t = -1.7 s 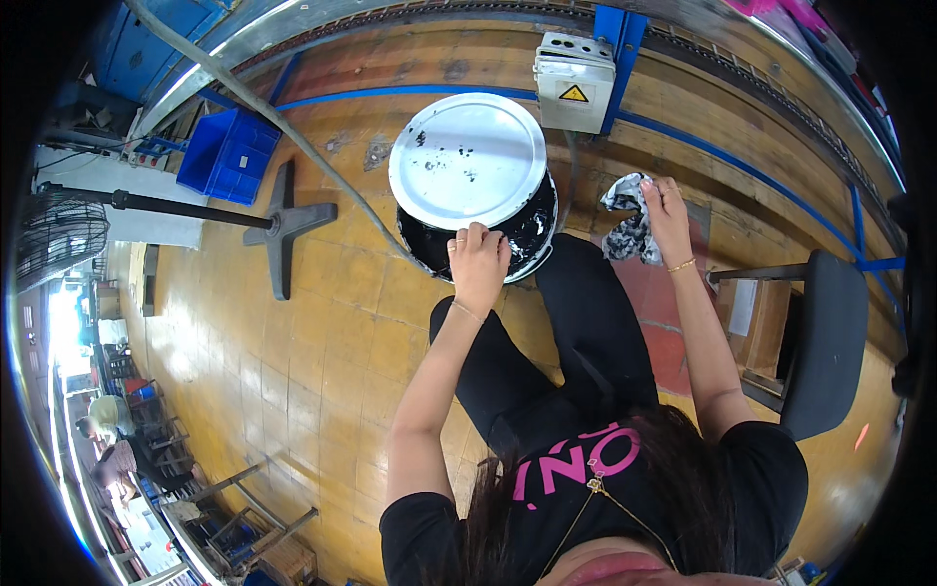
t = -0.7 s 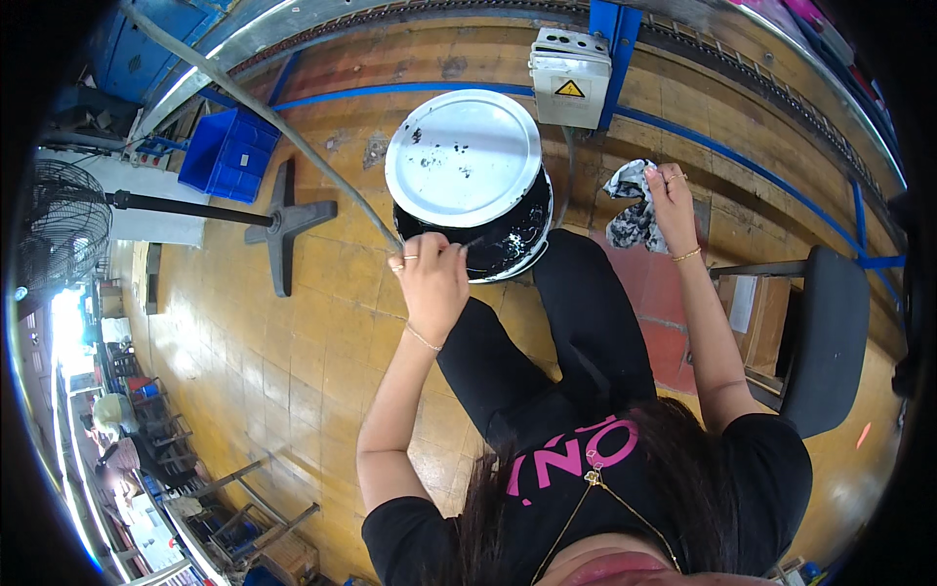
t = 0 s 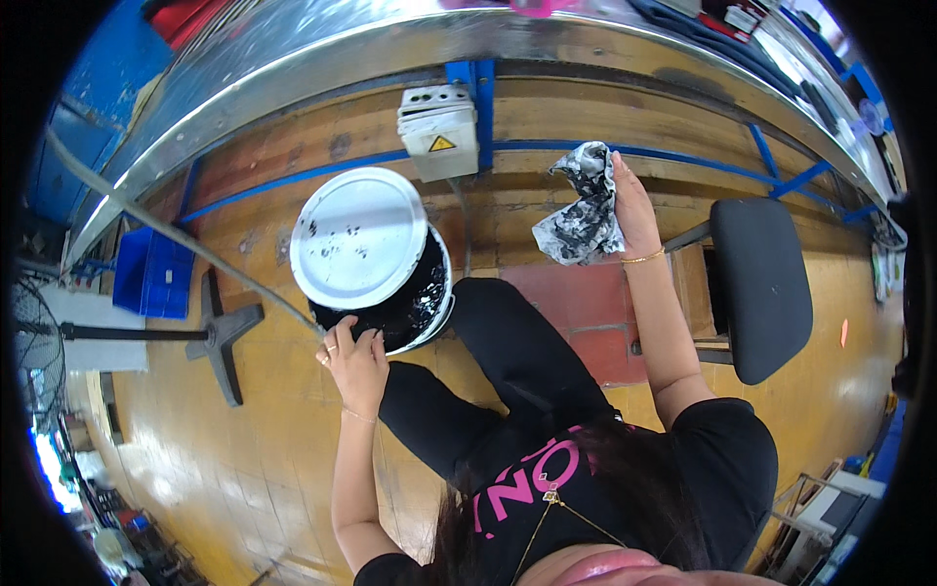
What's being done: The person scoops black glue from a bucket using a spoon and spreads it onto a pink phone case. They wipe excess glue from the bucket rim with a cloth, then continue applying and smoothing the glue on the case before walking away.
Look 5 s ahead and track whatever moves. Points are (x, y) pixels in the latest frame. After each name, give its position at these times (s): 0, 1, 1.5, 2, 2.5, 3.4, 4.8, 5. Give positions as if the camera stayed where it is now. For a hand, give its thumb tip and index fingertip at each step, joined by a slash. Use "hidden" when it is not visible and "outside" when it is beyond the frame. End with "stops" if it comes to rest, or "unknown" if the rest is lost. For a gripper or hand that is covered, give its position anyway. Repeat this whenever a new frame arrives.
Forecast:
black-stained white cloth: (581, 209) (424, 266) (378, 284) (415, 247) (396, 277) (404, 280) (490, 253) (494, 252)
long black glue-covered spoon: hidden hidden hidden (347, 302) (314, 272) (355, 258) (465, 237) (466, 234)
left hand: (378, 340)/(374, 335) (352, 320)/(344, 317) (360, 286)/(355, 282) (320, 283)/(314, 281) (249, 265)/(244, 270) (301, 239)/(291, 241) (583, 18)/outside (565, 12)/outside
right hand: (615, 155)/(591, 155) (433, 212)/(417, 224) (387, 257)/(381, 262) (423, 221)/(418, 222) (408, 248)/(385, 252) (406, 264)/(395, 254) (491, 236)/(482, 226) (496, 235)/(486, 224)

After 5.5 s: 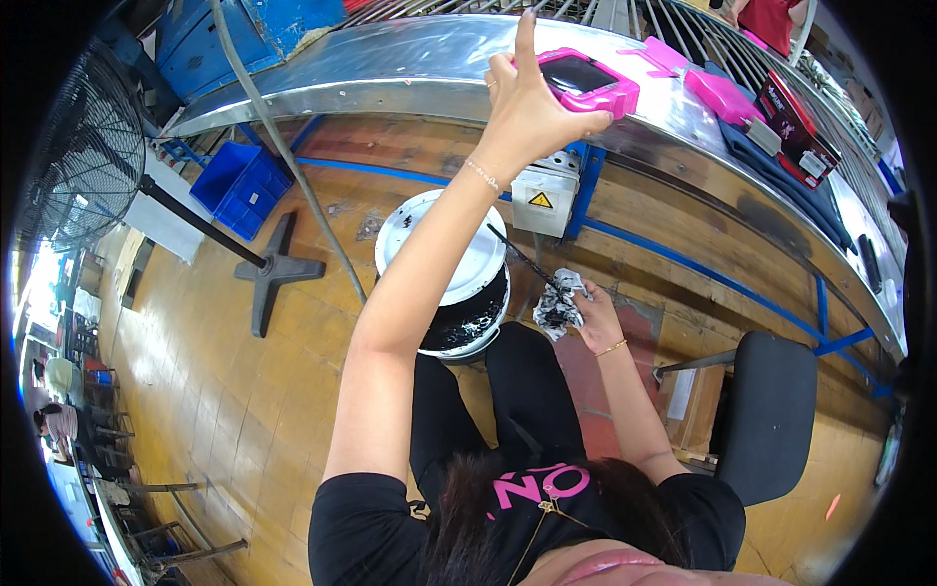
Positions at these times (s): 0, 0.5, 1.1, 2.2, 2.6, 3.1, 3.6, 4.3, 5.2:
black-stained white cloth: (559, 303) (615, 319) (801, 350) (624, 305) (624, 312) (630, 317) (628, 317) (621, 311) (617, 308)
long black glue-covered spoon: (530, 262) (588, 275) (829, 283) (583, 245) (582, 253) (595, 255) (594, 259) (584, 252) (580, 249)
pink case with black glue tray: (583, 84) (489, 175) (405, 275) (433, 340) (421, 330) (415, 338) (417, 342) (420, 334) (425, 329)
left hand: (609, 126)/(522, 17) (479, 226)/(423, 138) (424, 321)/(354, 248) (436, 351)/(407, 308) (418, 332)/(419, 278) (407, 342)/(445, 302) (408, 349)/(445, 313) (423, 351)/(444, 296) (426, 333)/(435, 267)
right hand: (570, 290)/(565, 278) (626, 308)/(622, 291) (823, 354)/(824, 319) (641, 286)/(638, 259) (637, 294)/(635, 267) (643, 299)/(642, 274) (640, 301)/(638, 277) (634, 293)/(632, 271) (630, 291)/(628, 270)

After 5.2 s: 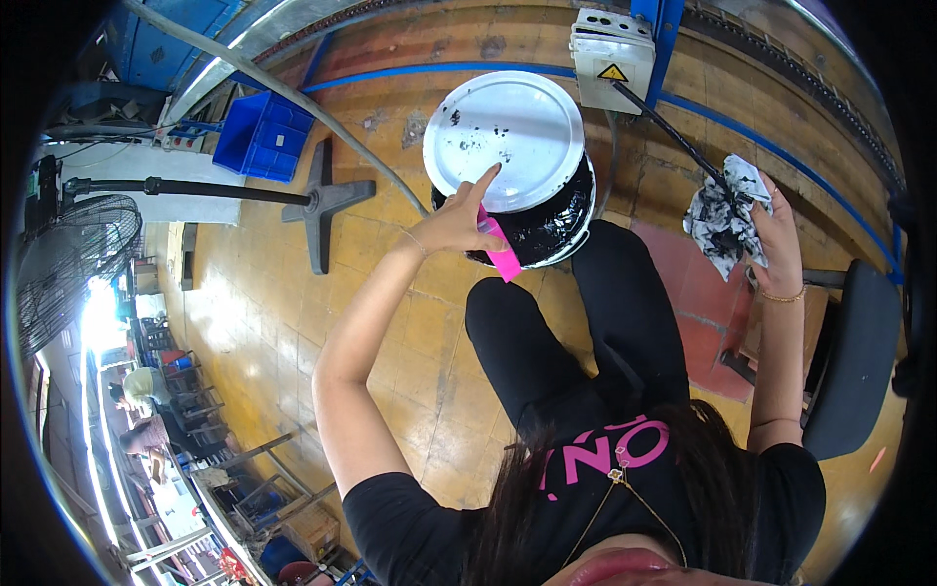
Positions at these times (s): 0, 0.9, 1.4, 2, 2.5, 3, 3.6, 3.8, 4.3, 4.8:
black-stained white cloth: (728, 215) (726, 216) (588, 184) (535, 183) (537, 186) (542, 180) (561, 193) (577, 191) (628, 190) (632, 151)
long black glue-covered spoon: (676, 136) (672, 139) (527, 166) (489, 184) (492, 180) (498, 137) (517, 136) (542, 143) (612, 149) (629, 181)
pink case with black glue tray: (498, 246) (509, 251) (492, 262) (479, 270) (482, 272) (482, 267) (511, 250) (526, 245) (570, 232) (587, 193)
left hand: (499, 251)/(497, 170) (512, 260)/(513, 174) (497, 279)/(464, 201) (484, 305)/(437, 249) (498, 303)/(447, 262) (509, 307)/(444, 267) (524, 292)/(464, 237) (537, 288)/(475, 229) (586, 276)/(526, 232) (608, 245)/(552, 184)
right hand: (743, 195)/(736, 167) (741, 201)/(735, 173) (585, 163)/(577, 152) (524, 169)/(515, 171) (529, 173)/(517, 168) (545, 165)/(542, 153) (555, 193)/(546, 180) (571, 189)/(560, 178) (625, 194)/(623, 173) (629, 151)/(625, 137)

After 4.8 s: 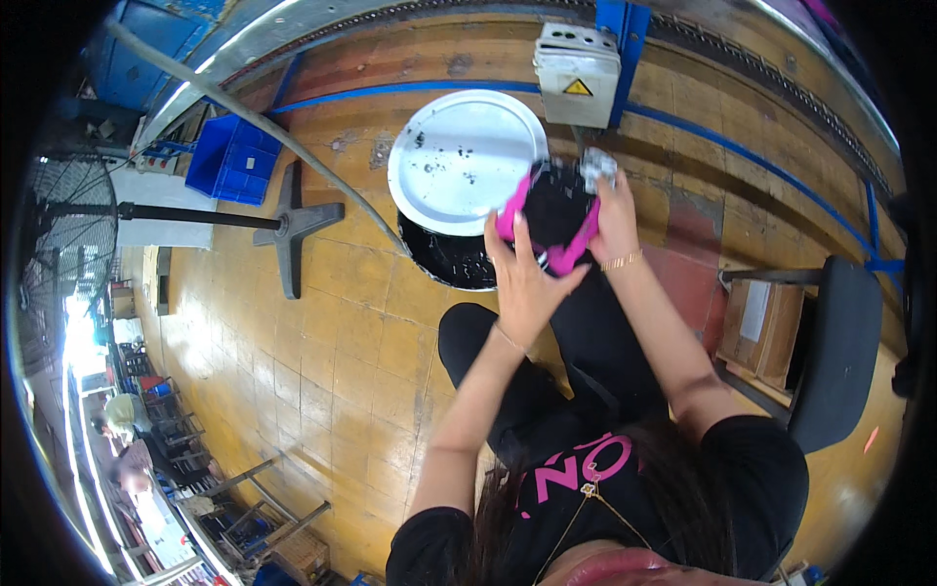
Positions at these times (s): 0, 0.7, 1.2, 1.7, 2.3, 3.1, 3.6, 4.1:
white round bucket lid: (468, 163) (467, 163) (468, 164) (472, 218) (477, 207) stops
black-stained white cloth: (597, 167) (709, 152) (709, 160) (702, 163) (680, 166) (634, 143) (610, 167) (614, 175)
long black glue-covered spoon: (596, 197) (619, 243) (619, 243) (619, 243) (619, 243) (619, 243) hidden hidden
pink case with black glue tray: (552, 214) (665, 175) (665, 184) (655, 188) (632, 196) (583, 179) (554, 201) (555, 224)
left hand: (576, 265)/(514, 209) (474, 228)/(467, 216) (482, 238)/(476, 222) (511, 295)/(507, 276) (508, 243)/(498, 216) (470, 178)/(438, 158) (494, 199)/(530, 174) (495, 211)/(535, 192)
right hand: (594, 168)/(590, 154) (701, 156)/(688, 148) (700, 165)/(693, 155) (693, 167)/(687, 156) (673, 166)/(670, 157) (629, 145)/(628, 135) (607, 172)/(609, 160) (637, 169)/(638, 155)

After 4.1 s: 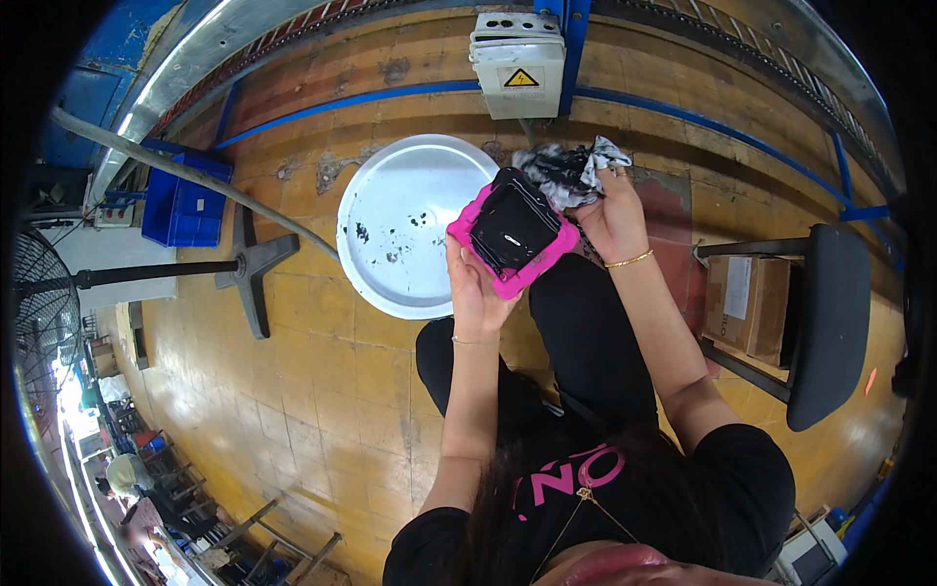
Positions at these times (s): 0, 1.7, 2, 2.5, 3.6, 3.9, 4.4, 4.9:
black-stained white cloth: (571, 171) (585, 182) (566, 196) (562, 200) (553, 245) (560, 255) (539, 232) (560, 209)
long black glue-covered spoon: hidden hidden hidden hidden (581, 252) (579, 255) (593, 248) (643, 278)
pink case with black glue tray: (512, 233) (472, 193) stops
left hand: (443, 231)/(486, 202) (536, 192)/(558, 173) (520, 191)/(549, 172) (519, 185)/(563, 168) (529, 227)/(553, 222) (543, 238)/(558, 235) (537, 221)/(533, 219) (556, 218)/(564, 206)
right hand: (596, 162)/(596, 146) (623, 166)/(616, 143) (598, 183)/(597, 159) (601, 201)/(597, 174) (604, 274)/(609, 268) (606, 276)/(607, 272) (616, 280)/(618, 277) (650, 310)/(653, 308)

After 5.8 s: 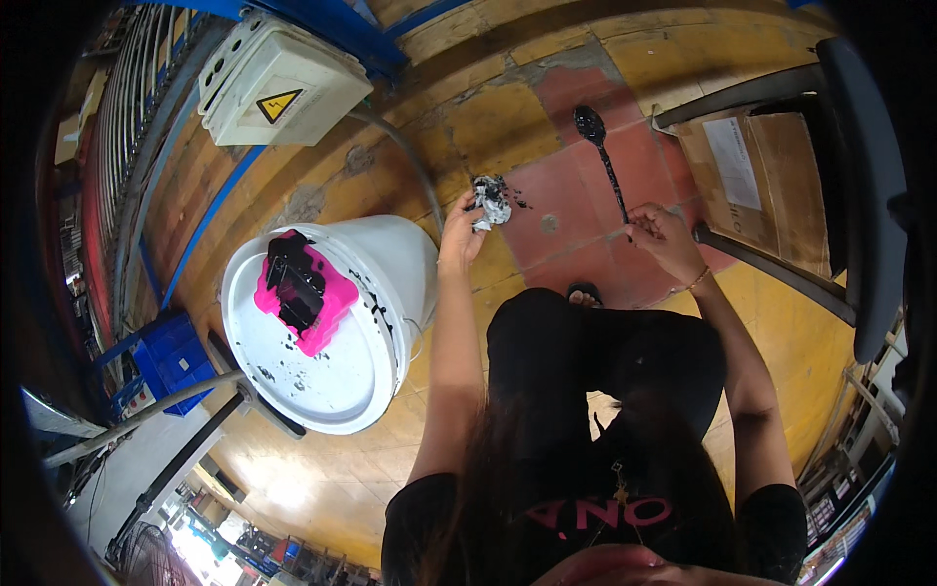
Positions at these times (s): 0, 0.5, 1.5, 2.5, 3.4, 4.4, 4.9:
black-stained white cloth: (490, 202) (500, 215) (497, 225) (476, 180) (489, 193) outside (292, 532)
long black glue-covered spoon: (606, 163) (605, 167) (620, 160) (640, 162) (644, 149) (260, 552) (261, 513)
left hand: (482, 208)/(482, 187) (490, 202)/(485, 210) (490, 229)/(492, 210) (499, 184)/(499, 180) (519, 212)/(525, 196) outside (295, 539)/(277, 509)
right hand: (628, 227)/(630, 220) (627, 231)/(627, 224) (636, 224)/(636, 217) (653, 227)/(654, 222) (658, 215)/(658, 209) outside (355, 382)/(409, 336)

